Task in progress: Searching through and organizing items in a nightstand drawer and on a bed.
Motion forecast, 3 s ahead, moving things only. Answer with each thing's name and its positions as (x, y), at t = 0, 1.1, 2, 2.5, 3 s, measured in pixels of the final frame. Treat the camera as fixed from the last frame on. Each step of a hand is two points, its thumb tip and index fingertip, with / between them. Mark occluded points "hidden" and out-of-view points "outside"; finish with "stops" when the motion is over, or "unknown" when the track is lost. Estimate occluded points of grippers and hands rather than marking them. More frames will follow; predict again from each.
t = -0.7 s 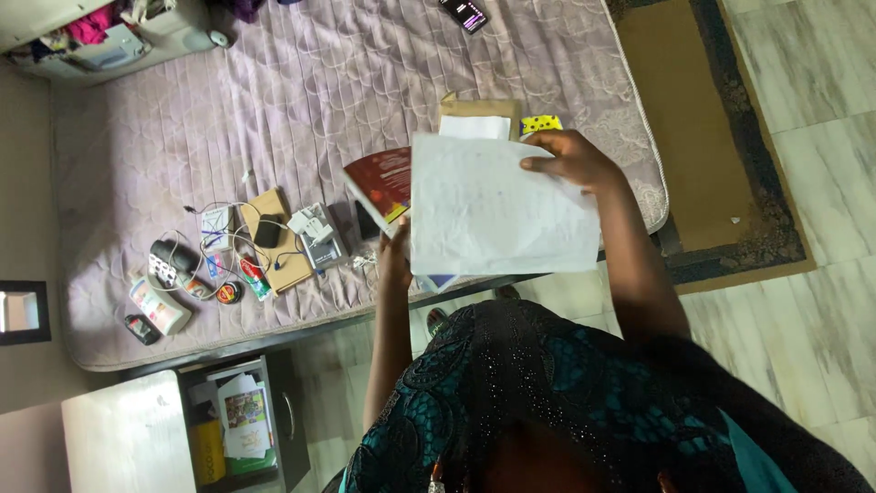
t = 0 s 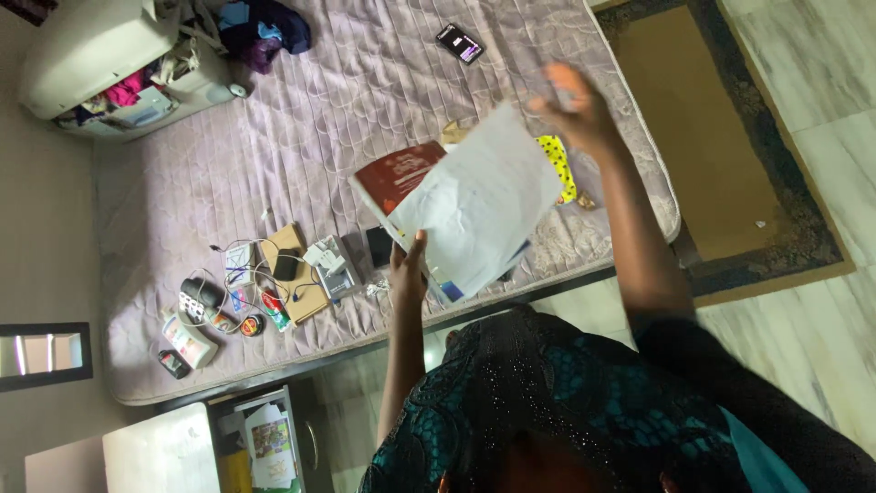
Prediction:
white handwritten sheet of paper: (479, 200) (511, 184) (509, 186) stops
dark red book: (405, 185) (398, 205) (419, 194) (418, 194) (410, 190)
left hand: (422, 236)/(417, 223) (413, 246)/(409, 234) (435, 242)/(434, 233) (434, 241)/(433, 231) (432, 233)/(429, 226)
right hand: (533, 124)/(537, 100) (537, 167)/(542, 152) (535, 169)/(539, 153) (533, 166)/(536, 150) (532, 169)/(537, 146)

